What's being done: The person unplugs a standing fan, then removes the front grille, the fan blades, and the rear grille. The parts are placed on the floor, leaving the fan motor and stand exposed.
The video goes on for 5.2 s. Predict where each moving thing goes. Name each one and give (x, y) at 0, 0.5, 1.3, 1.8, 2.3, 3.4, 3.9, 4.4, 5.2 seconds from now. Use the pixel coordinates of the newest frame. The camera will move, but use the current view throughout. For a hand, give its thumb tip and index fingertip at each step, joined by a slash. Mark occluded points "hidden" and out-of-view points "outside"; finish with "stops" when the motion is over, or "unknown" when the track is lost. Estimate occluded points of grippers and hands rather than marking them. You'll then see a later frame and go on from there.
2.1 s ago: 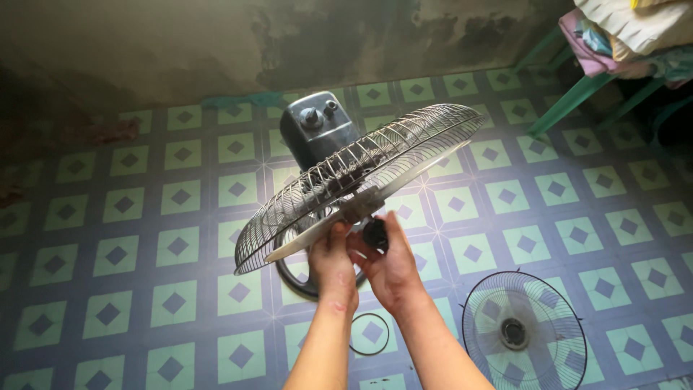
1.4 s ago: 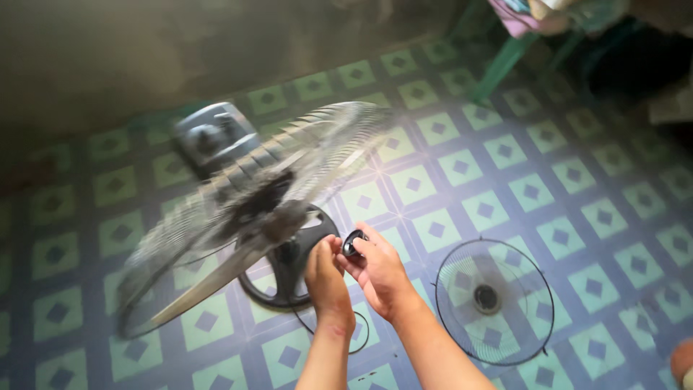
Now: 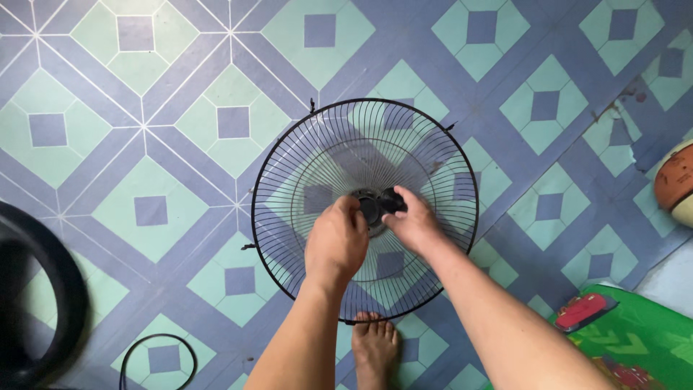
small black blade cap: (393, 200) (412, 244) stops
left hand: (357, 210)/(354, 205) (335, 247)/(322, 222) unknown

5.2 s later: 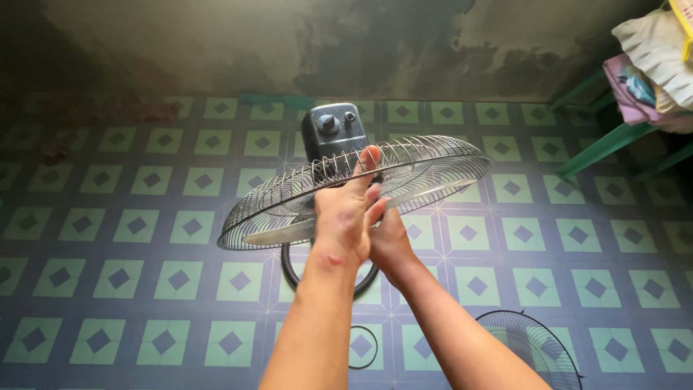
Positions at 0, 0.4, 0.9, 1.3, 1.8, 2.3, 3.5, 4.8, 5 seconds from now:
gray three-blade fan propeller: (363, 213) (362, 221) (363, 218) (365, 225) (384, 300) (371, 261) outside (504, 344) (496, 343)
rear wire fan grille: (352, 184) (349, 189) (347, 194) (348, 195) (344, 185) (341, 186) (354, 206) stops
left hand: (373, 151)/(370, 158) (365, 155)/(361, 153) (360, 156)/(355, 153) (358, 157)/(358, 159) (318, 158)/(304, 181) (327, 157)/(309, 183) (583, 278)/(562, 275) (513, 318)/(509, 319) (505, 318)/(500, 319)
right hand: (344, 220)/(366, 204) (341, 222)/(358, 202) (338, 225)/(368, 199) (346, 223)/(358, 213) (363, 307)/(385, 287) (348, 265)/(374, 244) (574, 367)/(596, 364) (480, 345)/(505, 354) (473, 344)/(496, 350)

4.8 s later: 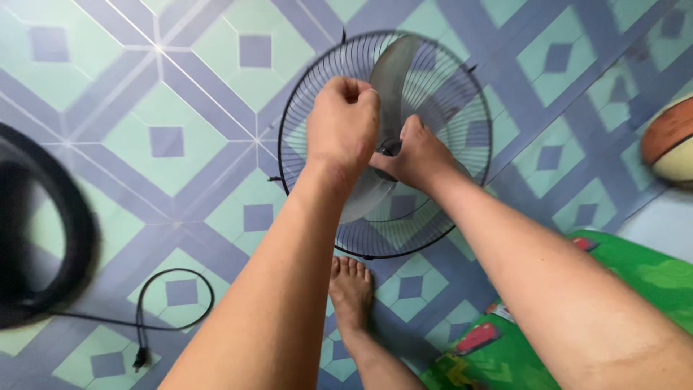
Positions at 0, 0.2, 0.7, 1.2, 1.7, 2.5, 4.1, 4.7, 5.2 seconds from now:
gray three-blade fan propeller: (390, 149) (385, 148) (413, 212) stops
left hand: (368, 94)/(369, 99) (360, 103)/(359, 109) (343, 153)/(346, 157) unknown
right hand: (370, 164)/(408, 136) (366, 162)/(397, 136) (376, 178)/(394, 142) unknown

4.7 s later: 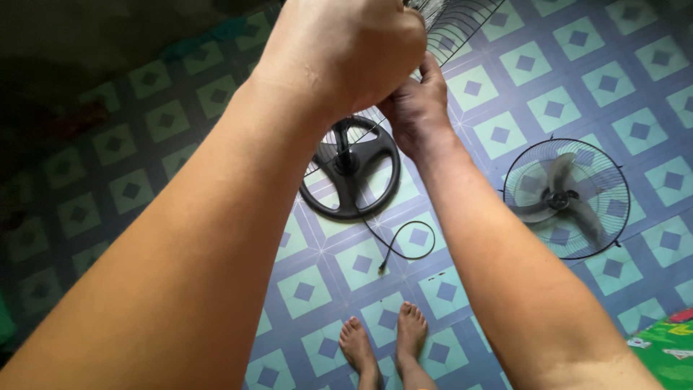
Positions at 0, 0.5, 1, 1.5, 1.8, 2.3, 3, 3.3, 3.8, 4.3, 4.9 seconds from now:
rear wire fan grille: (433, 32) (417, 2) outside outside outside outside (390, 3) (387, 7) (379, 14) (387, 10) (385, 16)
black grille lock nut: hidden hidden hidden hidden hidden (387, 58) (380, 53) (374, 57) (369, 60) (377, 51) (375, 58)
left hand: (377, 47)/(377, 45) outside (368, 3)/outside (387, 6)/outside (362, 6)/outside (351, 6)/outside (349, 11)/outside (348, 15)/outside (345, 26)/outside (348, 28)/outside (350, 34)/outside
right hand: (377, 74)/(402, 46) (370, 60)/(396, 36) (355, 56)/(385, 29) (357, 68)/(382, 46) (385, 48)/(390, 44) (364, 71)/(388, 37) (376, 46)/(386, 38) (378, 46)/(387, 44) (369, 60)/(381, 49) (361, 73)/(385, 39) (358, 80)/(389, 40)

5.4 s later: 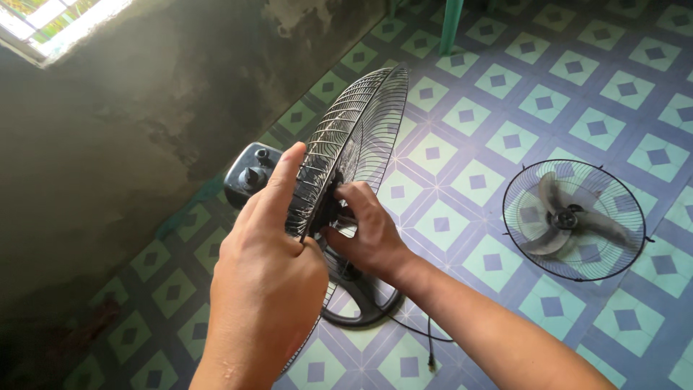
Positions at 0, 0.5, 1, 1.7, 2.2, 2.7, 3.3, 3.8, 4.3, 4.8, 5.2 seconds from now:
rear wire fan grille: (327, 193) (328, 200) (334, 202) (324, 203) (311, 205) (318, 200) (322, 208) (321, 209) (312, 213) (306, 219) (307, 227)
left hand: (303, 247)/(292, 148) (299, 249)/(292, 150) (300, 241)/(288, 148) (302, 241)/(293, 143) (302, 238)/(288, 150) (305, 231)/(284, 145) (309, 240)/(290, 148) (303, 242)/(286, 144) (300, 243)/(285, 153) (288, 253)/(279, 151) (288, 264)/(282, 157)
right hand: (327, 231)/(333, 195) (326, 232)/(334, 196) (329, 233)/(330, 203) (333, 201)/(330, 203) (324, 223)/(338, 187) (322, 225)/(333, 191) (338, 209)/(337, 194) (348, 200)/(337, 201) (341, 199)/(322, 204) (329, 217)/(332, 207) (322, 236)/(331, 204)

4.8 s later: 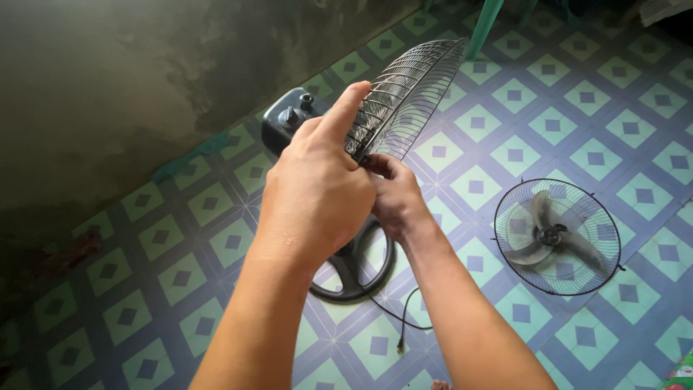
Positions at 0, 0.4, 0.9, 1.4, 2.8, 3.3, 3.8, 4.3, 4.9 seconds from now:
rear wire fan grille: (366, 146) (365, 153) (369, 155) (368, 150) (364, 154) (359, 152) (362, 158) (359, 158) (356, 161)
black grille lock nut: (366, 165) (364, 174) (359, 174) (360, 174) (365, 173) (366, 170) (361, 173) (362, 172) (360, 180)
left hand: (345, 172)/(356, 80) (342, 181)/(357, 87) (340, 183)/(355, 88) (339, 183)/(355, 91) (343, 179)/(349, 89) (344, 179)/(346, 94) (341, 188)/(346, 95) (343, 186)/(346, 97) (339, 191)/(343, 97)
right hand: (358, 170)/(361, 164) (350, 185)/(364, 158) (369, 160)/(350, 166) (357, 172)/(365, 164) (385, 168)/(366, 171) (387, 155)/(364, 164) (360, 173)/(358, 162) (360, 183)/(364, 164) (368, 169)/(357, 167)

